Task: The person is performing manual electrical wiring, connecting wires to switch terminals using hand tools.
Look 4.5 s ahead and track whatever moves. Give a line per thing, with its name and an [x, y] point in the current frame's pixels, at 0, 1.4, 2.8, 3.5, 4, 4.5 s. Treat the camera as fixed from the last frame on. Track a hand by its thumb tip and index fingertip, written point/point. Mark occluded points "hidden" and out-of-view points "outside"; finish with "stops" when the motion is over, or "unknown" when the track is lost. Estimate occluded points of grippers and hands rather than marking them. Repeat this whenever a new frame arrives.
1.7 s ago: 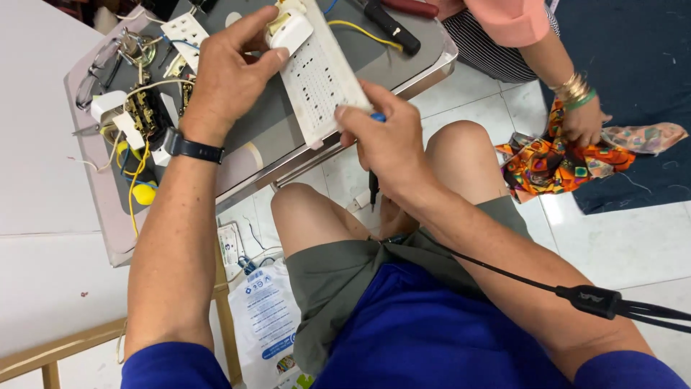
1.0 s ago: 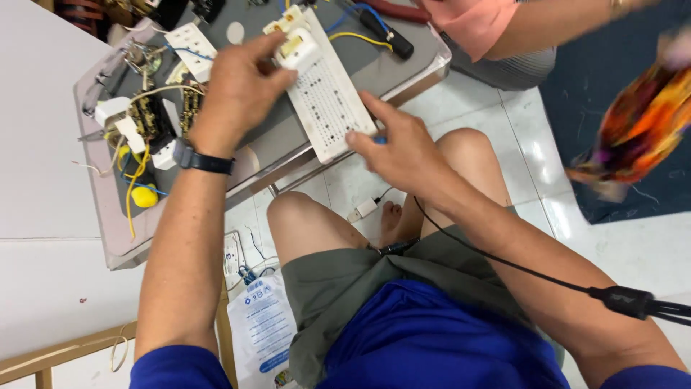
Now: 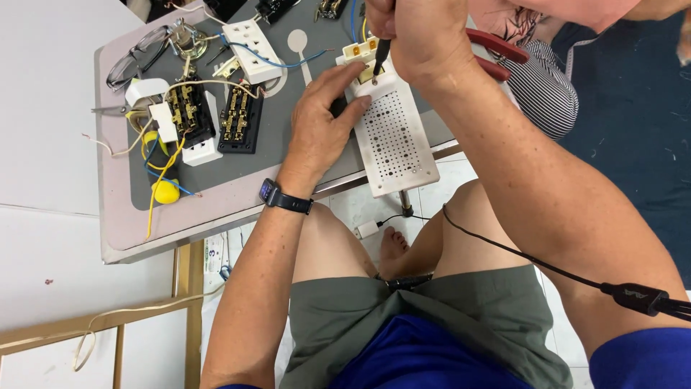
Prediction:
black screwdriver with blue cap: [384, 41] hidden [350, 10] hidden hidden hidden
left hand: [367, 98]/[364, 62] [321, 181]/[339, 155] [372, 95]/[360, 58] [367, 90]/[364, 52] [359, 85]/[355, 52] [361, 82]/[365, 58]
right hand: outside/[405, 4] [356, 36]/[378, 29] [379, 48]/[307, 22] [378, 5]/[366, 5] unknown

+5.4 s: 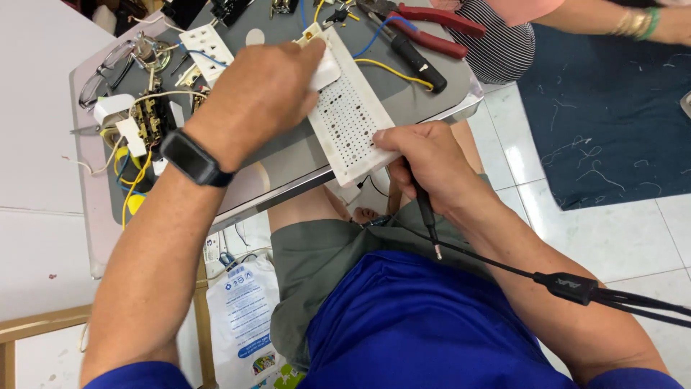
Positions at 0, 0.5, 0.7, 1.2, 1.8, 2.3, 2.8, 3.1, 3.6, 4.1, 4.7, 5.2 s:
white perforated board with switch: [344, 108] [350, 106] [353, 107] [351, 102] [338, 93] [329, 99] [332, 101] [330, 104] [332, 106] [327, 104] [329, 104] [333, 107]
black screwdriver with blue cap: [422, 203] [433, 199] [438, 200] [436, 193] [518, 123] outside outside outside outside outside [288, 1] [276, 3]
left hand: [309, 91]/[309, 59] [316, 88]/[307, 81] [321, 94]/[320, 59] [325, 92]/[316, 51] [323, 93]/[303, 43] [320, 87]/[305, 52] [321, 90]/[306, 56] [320, 89]/[305, 56] [320, 89]/[307, 60] [317, 91]/[306, 52] [318, 89]/[310, 54] [321, 91]/[311, 58]
right hand: [377, 136]/[396, 169] [387, 134]/[386, 165] [393, 141]/[395, 175] [398, 137]/[420, 169] [507, 86]/[498, 60] outside outside outside [246, 23]/outside outside outside outside

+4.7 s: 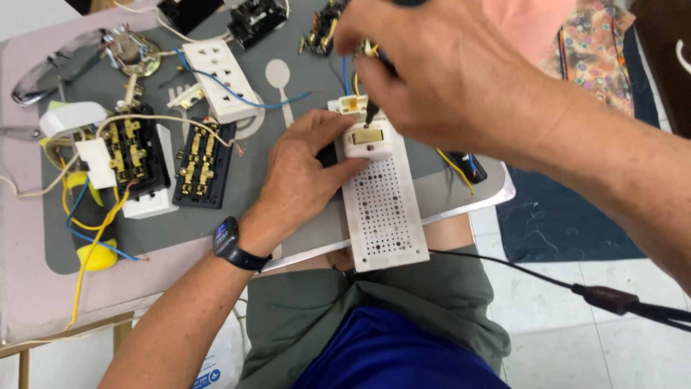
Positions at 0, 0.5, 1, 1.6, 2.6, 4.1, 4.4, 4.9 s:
black screwdriver with blue cap: [379, 84] [365, 83] [376, 96] [362, 65] [379, 82] [373, 70] [377, 58] [387, 86]
right hand: [373, 58]/[352, 44] [359, 66]/[343, 58] [368, 43]/[338, 34] outside/[362, 24] [371, 7]/[414, 49] outside/[393, 29] outside/[372, 16] outside/[420, 30]

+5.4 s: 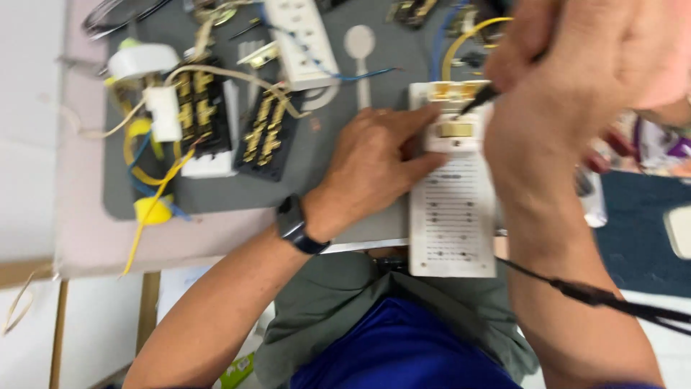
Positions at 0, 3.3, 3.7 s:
black screwdriver with blue cap: [491, 91] [497, 67] [520, 72]
right hand: outside/[554, 26] [515, 36]/[495, 12] outside/[539, 7]

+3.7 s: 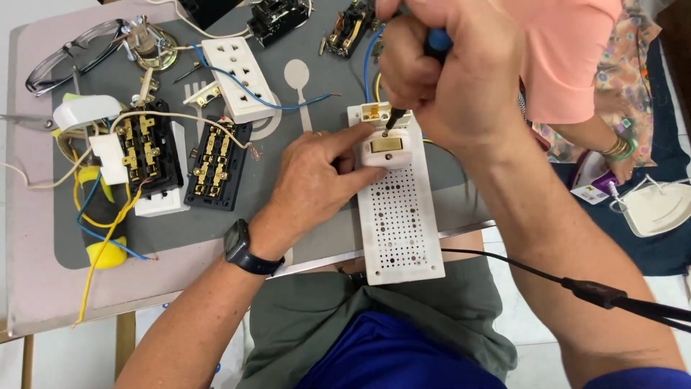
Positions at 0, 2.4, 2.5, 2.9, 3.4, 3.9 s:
black screwdriver with blue cap: [415, 86] hidden hidden [417, 93] [425, 86] [417, 100]

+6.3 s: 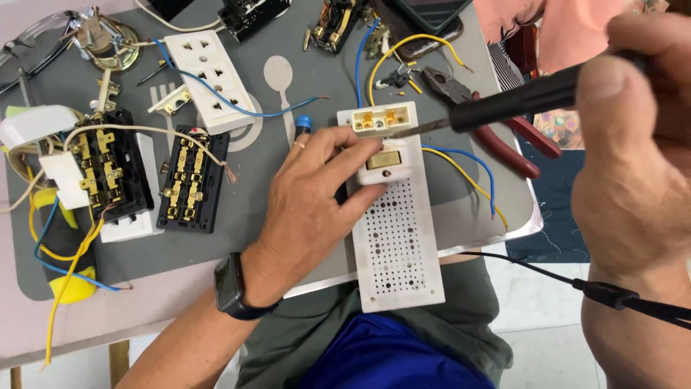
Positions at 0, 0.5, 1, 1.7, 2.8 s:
large black screwdriver: [520, 102] [491, 103] [488, 104] [422, 97] [388, 111]
right hand: [607, 65]/[615, 31] [555, 72]/[563, 38] [545, 66]/[559, 36] [453, 4]/[395, 20] [392, 24]/[385, 124]

